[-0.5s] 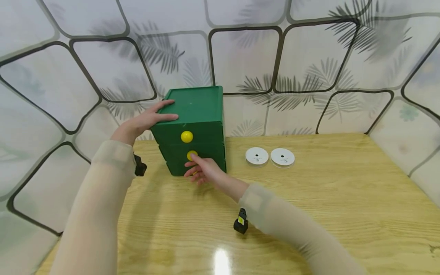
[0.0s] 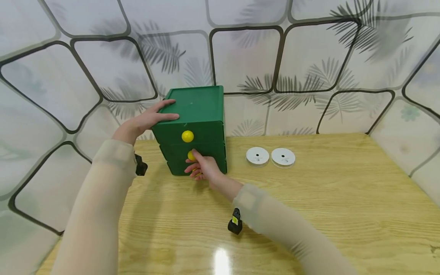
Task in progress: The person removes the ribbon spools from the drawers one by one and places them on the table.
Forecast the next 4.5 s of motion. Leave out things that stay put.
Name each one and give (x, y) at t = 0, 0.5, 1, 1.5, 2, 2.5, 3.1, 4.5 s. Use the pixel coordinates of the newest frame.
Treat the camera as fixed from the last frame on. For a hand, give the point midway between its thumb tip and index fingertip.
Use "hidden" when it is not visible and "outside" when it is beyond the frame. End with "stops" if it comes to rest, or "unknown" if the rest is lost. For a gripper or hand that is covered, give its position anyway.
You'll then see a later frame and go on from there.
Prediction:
green drawer with yellow knob: (192, 153) (192, 157) (191, 167) (187, 181) (186, 186) stops
right hand: (189, 157) (189, 162) (187, 175) (182, 190) (183, 195) (182, 198) (201, 198) (204, 152)

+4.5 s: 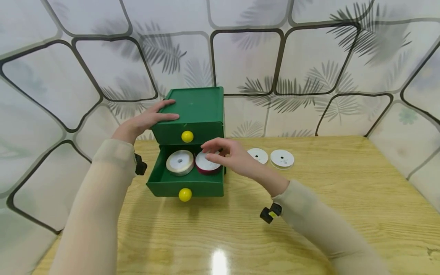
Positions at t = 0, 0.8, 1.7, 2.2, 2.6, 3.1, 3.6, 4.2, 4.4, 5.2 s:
cream ribbon spool: (180, 163) (178, 163) (174, 170) (174, 168) (175, 169) (176, 170) (173, 165) (179, 162) (183, 160) (223, 151)
right hand: (204, 153) (176, 165) (171, 171) (174, 165) (177, 166) (178, 168) (174, 163) (180, 162) (183, 159) (223, 151)

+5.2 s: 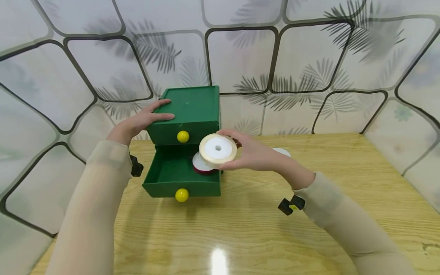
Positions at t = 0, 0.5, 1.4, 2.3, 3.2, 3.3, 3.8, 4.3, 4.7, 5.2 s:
cream ribbon spool: (218, 150) (253, 147) (298, 148) (309, 153) (305, 157) stops
right hand: (219, 150) (254, 149) (298, 149) (309, 153) (306, 155) (307, 152) (296, 149) (258, 157) (229, 155) (200, 157)

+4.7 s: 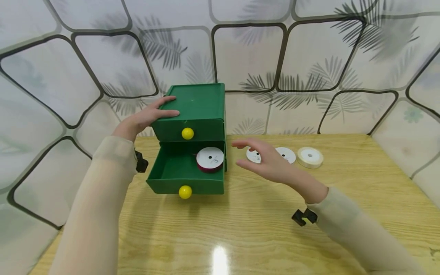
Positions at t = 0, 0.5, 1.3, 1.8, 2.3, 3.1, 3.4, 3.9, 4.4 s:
red ribbon spool with white sides: (210, 159) (210, 159) (209, 160) (198, 165) (189, 169) (189, 169) (189, 169) (186, 168) (186, 164)
right hand: (234, 154) (204, 155) (200, 163) (190, 168) (186, 165) (190, 166) (190, 167) (188, 167) (187, 163)

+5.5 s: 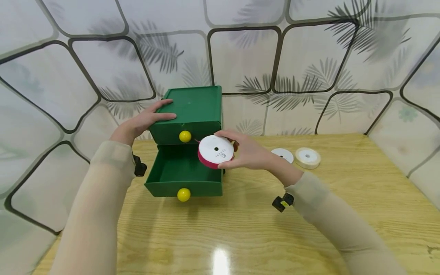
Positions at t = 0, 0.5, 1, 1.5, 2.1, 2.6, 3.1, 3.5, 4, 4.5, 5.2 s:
green drawer with yellow knob: (184, 188) (184, 188) (184, 188) (184, 188) (184, 188) (184, 188) (184, 188) (184, 188) (184, 188) (182, 186) (187, 172)
red ribbon spool with white sides: (216, 151) (249, 155) (257, 172) (259, 179) stops
right hand: (217, 151) (249, 155) (257, 172) (259, 178) (259, 176) (247, 184) (221, 206) (199, 203) (186, 199) (178, 197) (183, 178)

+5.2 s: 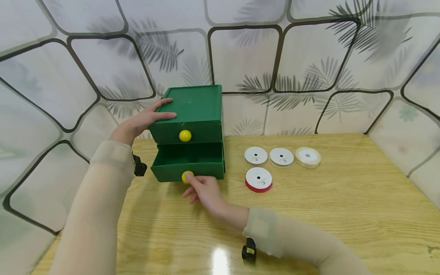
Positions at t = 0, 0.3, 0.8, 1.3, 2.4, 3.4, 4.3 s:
green drawer with yellow knob: (188, 172) (190, 164) (190, 154) stops
green drawer with yellow knob: hidden hidden (195, 168) (195, 168) (195, 168) (193, 186) (188, 205)
right hand: (184, 178) (186, 169) (188, 158) (188, 157) (192, 175) (189, 197) (184, 217)

